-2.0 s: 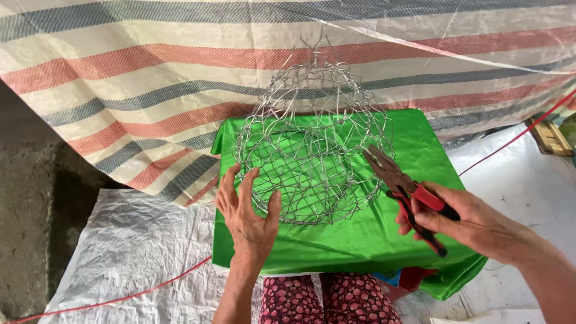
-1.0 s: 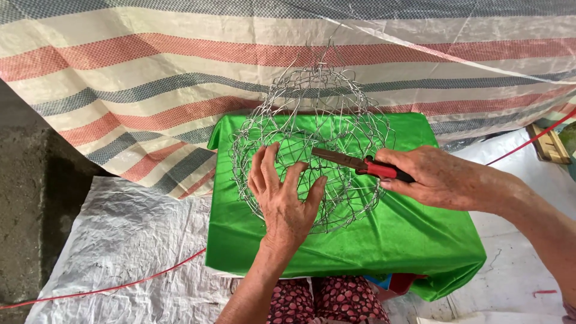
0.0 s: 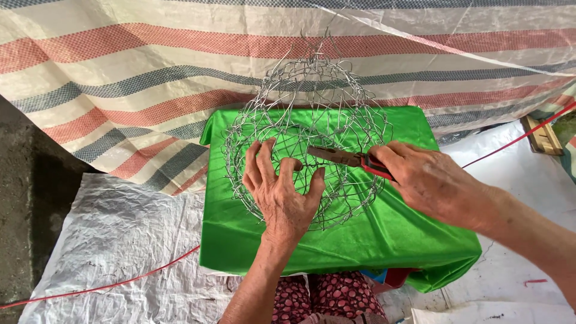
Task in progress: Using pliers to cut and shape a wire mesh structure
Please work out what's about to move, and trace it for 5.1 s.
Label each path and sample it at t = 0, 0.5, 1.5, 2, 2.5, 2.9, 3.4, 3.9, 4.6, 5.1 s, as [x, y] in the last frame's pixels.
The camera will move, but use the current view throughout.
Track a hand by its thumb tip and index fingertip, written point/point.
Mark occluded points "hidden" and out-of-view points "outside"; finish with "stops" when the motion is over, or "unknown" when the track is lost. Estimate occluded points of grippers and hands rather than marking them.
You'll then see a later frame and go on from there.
red and black pliers: [360, 161] [366, 159] [368, 154] [365, 159] [368, 163] [365, 165] [364, 165] [370, 160] [372, 149] [369, 151]
right hand: [383, 177]/[377, 161] [403, 172]/[373, 150] [389, 167]/[389, 155] [393, 171]/[387, 160] [389, 177]/[385, 162] [386, 177]/[384, 163] [396, 165]/[386, 156] [384, 183]/[386, 173] [406, 168]/[399, 155] [403, 163]/[392, 151]

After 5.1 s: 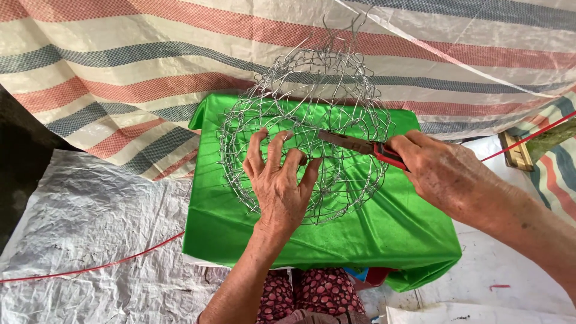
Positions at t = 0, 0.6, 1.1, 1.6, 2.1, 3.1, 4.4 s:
red and black pliers: [372, 148] [372, 153] [373, 160] [369, 159] [370, 162] [379, 172] [361, 260]
left hand: [318, 154]/[301, 165] [320, 155]/[302, 162] [319, 155]/[301, 160] [317, 153]/[301, 160] [318, 152]/[302, 161] [306, 161]/[307, 158] [297, 257]/[303, 253]
right hand: [404, 163]/[394, 151] [405, 177]/[404, 164] [401, 187]/[393, 164] [394, 174]/[390, 158] [394, 162]/[396, 160] [397, 196]/[403, 186] [366, 287]/[350, 283]

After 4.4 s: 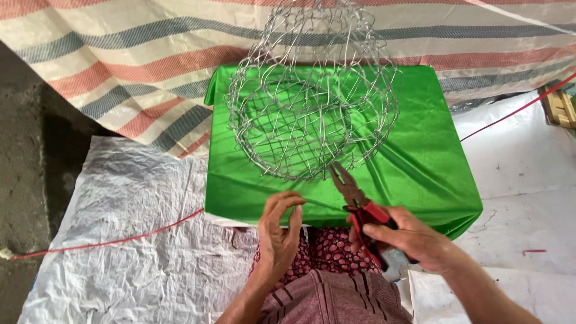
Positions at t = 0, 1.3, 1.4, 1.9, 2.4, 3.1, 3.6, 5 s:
red and black pliers: [360, 207] [329, 200] [326, 196] [330, 187] [327, 184] [332, 181] [332, 179] [329, 177]
left hand: [298, 206]/[304, 203] [288, 213]/[297, 209] [299, 216]/[310, 213] [280, 190]/[277, 174] [291, 182]/[287, 166] [283, 170]/[283, 161] [288, 169]/[285, 162] [289, 170]/[284, 164]
right hand: [364, 230]/[351, 229] [329, 218]/[330, 201] [326, 211]/[328, 196] [334, 205]/[332, 188] [332, 199]/[330, 182] [343, 197]/[340, 184] [349, 198]/[342, 181] [343, 194]/[342, 182]

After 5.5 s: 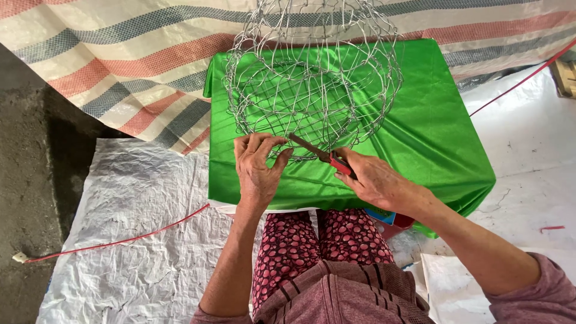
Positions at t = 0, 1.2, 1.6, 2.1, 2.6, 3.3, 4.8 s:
red and black pliers: [330, 159] [340, 172] [324, 197] [310, 186] [305, 189] [301, 189] [288, 185]
left hand: [292, 148]/[286, 142] [287, 153]/[277, 136] [296, 210]/[307, 215] [288, 233]/[295, 246] [300, 232]/[301, 248] [288, 224]/[306, 220] [278, 217]/[284, 229]
right hand: [341, 174]/[338, 160] [346, 195]/[343, 185] [325, 206]/[303, 210] [315, 195]/[288, 202] [304, 203]/[283, 206] [300, 199]/[286, 201] [289, 188]/[264, 199]

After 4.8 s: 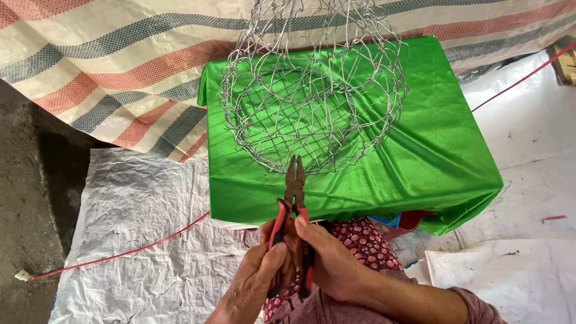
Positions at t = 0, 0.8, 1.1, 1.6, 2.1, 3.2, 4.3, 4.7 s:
red and black pliers: [292, 214] [292, 217] [294, 218] [293, 218] [294, 219] [296, 224] [298, 223] [305, 223]
left hand: [282, 247]/[289, 258] [279, 244]/[273, 278] [283, 243]/[284, 287] [283, 247]/[285, 284] [283, 248]/[282, 280] [276, 238]/[328, 250] [277, 239]/[324, 258] [318, 265]/[332, 246]
right hand: [293, 221]/[267, 231] [288, 224]/[267, 231] [284, 225]/[265, 241] [285, 225]/[263, 238] [287, 224]/[266, 239] [318, 225]/[319, 260] [311, 233]/[297, 245] [310, 233]/[313, 256]

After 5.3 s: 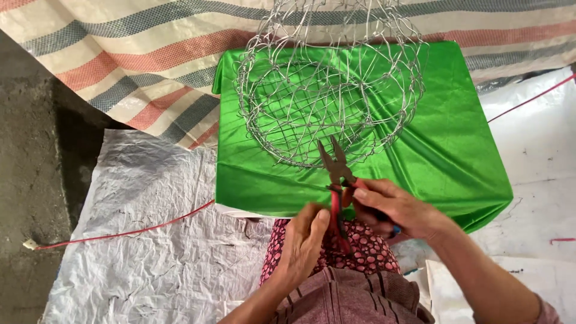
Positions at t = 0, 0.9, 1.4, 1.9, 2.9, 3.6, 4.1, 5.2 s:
red and black pliers: [346, 189] [353, 182] [356, 168] [360, 167] [351, 168] [353, 171] [349, 182] [331, 198]
left hand: [323, 213]/[332, 223] [360, 194]/[353, 195] [367, 180]/[358, 178] [370, 178]/[363, 178] [366, 178]/[357, 168] [367, 181]/[359, 166] [364, 194]/[355, 163] [333, 213]/[343, 190]
right hand: [357, 194]/[345, 204] [365, 175]/[358, 181] [370, 164]/[360, 158] [370, 161]/[360, 160] [370, 197]/[357, 153] [370, 195]/[358, 160] [356, 215]/[351, 162] [343, 230]/[341, 187]

